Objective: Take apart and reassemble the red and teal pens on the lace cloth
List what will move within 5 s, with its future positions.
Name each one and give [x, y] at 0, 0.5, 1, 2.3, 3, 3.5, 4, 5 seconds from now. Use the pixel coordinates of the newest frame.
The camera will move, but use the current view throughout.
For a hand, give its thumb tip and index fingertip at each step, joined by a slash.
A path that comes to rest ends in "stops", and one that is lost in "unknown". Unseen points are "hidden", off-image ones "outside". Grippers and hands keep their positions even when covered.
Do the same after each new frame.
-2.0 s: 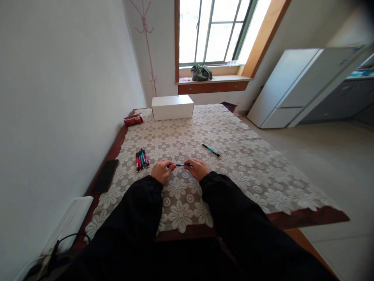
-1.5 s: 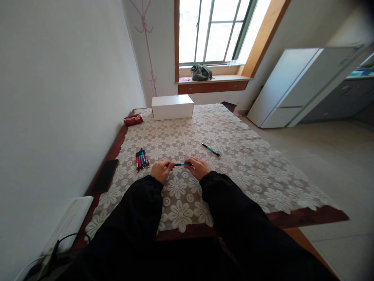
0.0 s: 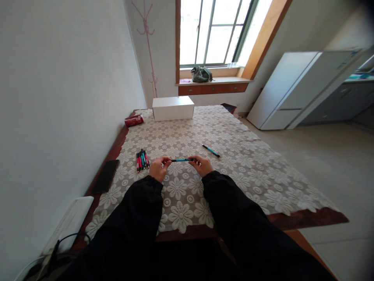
teal pen: [182, 160] [184, 160] [184, 162] [184, 167] [208, 153] [212, 152] stops
red pen: [147, 159] [147, 159] [147, 159] [147, 159] [147, 159] [147, 159] [145, 158] [178, 160]
left hand: [170, 162]/[170, 161] [175, 166]/[174, 163] [176, 168]/[175, 166] [173, 167]/[172, 163] [175, 169]/[175, 166] [174, 168]/[174, 166] [149, 159]/[145, 160] [177, 166]/[174, 165]
right hand: [189, 162]/[187, 159] [194, 157]/[191, 156] [192, 158]/[189, 150] [188, 171]/[187, 169] [211, 156]/[213, 156] [214, 156]/[216, 159] [209, 153]/[210, 156] [187, 167]/[186, 169]

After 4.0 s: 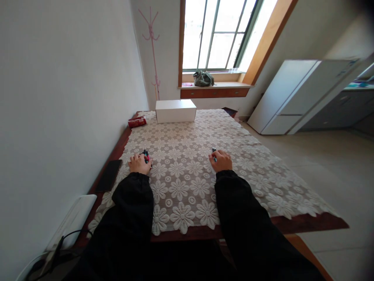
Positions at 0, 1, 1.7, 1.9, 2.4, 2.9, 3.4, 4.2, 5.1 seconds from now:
red pen: [148, 159] [180, 162] [188, 167] [187, 171] [183, 172] stops
black pen grip section: hidden [186, 158] [184, 162] [181, 171] [176, 171] stops
left hand: [151, 161]/[147, 161] [179, 167]/[176, 167] [179, 171]/[179, 162] [178, 174]/[179, 164] [178, 174]/[179, 172] [178, 173]/[178, 171] [178, 173]/[177, 174] [179, 175]/[179, 170] [179, 171]/[177, 174]
right hand: [210, 156]/[212, 159] [189, 169]/[188, 171] [189, 168]/[185, 172] [184, 173]/[185, 175] [182, 174]/[182, 174] stops

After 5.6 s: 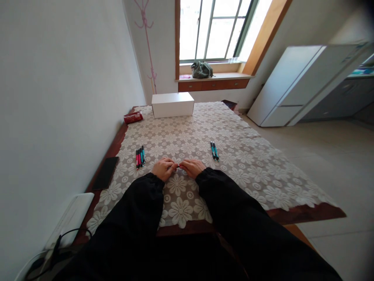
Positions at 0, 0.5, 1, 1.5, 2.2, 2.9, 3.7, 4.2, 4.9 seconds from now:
black pen grip section: [175, 167] [174, 167] [173, 166] [173, 163] [168, 162] [173, 163] [172, 161] [170, 160] [167, 158]
left hand: [178, 166]/[176, 171] [179, 169]/[178, 165] [177, 166]/[176, 167] [173, 165]/[177, 163] [168, 164]/[171, 162] [174, 167]/[176, 164] [173, 164]/[175, 161] [170, 163]/[173, 159] [170, 161]/[171, 160]
right hand: [180, 167]/[180, 168] [181, 169]/[179, 166] [182, 167]/[180, 166] [183, 166]/[182, 165] [185, 165]/[183, 164] [184, 164]/[183, 165] [186, 162]/[185, 164] stops

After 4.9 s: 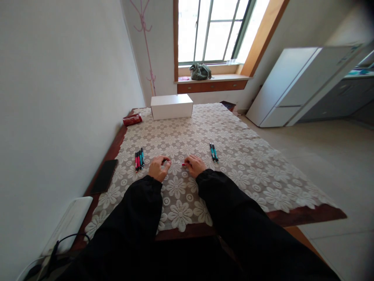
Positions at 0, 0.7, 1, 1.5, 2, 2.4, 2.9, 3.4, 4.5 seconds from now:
black pen grip section: [166, 160] [168, 166] [169, 168] [166, 169] [167, 169] [166, 166] [165, 166] [167, 169] [168, 169]
thin pen refill: [178, 164] [179, 167] stops
left hand: [169, 163]/[170, 162] [173, 167]/[173, 168] [174, 168]/[173, 169] [172, 170]/[172, 170] [170, 172]/[171, 169] [165, 171]/[170, 166] [166, 170]/[169, 166] [173, 171]/[172, 171] [174, 171]/[174, 171]

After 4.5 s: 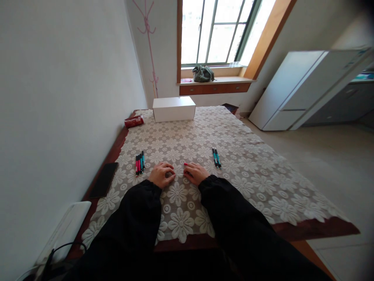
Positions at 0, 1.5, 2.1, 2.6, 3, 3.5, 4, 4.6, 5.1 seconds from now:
black pen grip section: [168, 174] [169, 174] [171, 175] [165, 171] [166, 171] [172, 171] [173, 173] [175, 172] [176, 172]
left hand: [175, 176]/[175, 176] [176, 176]/[176, 176] [178, 175]/[178, 176] [169, 171]/[172, 167] [168, 173]/[170, 171] [173, 175]/[176, 172] [175, 176]/[178, 173] stops

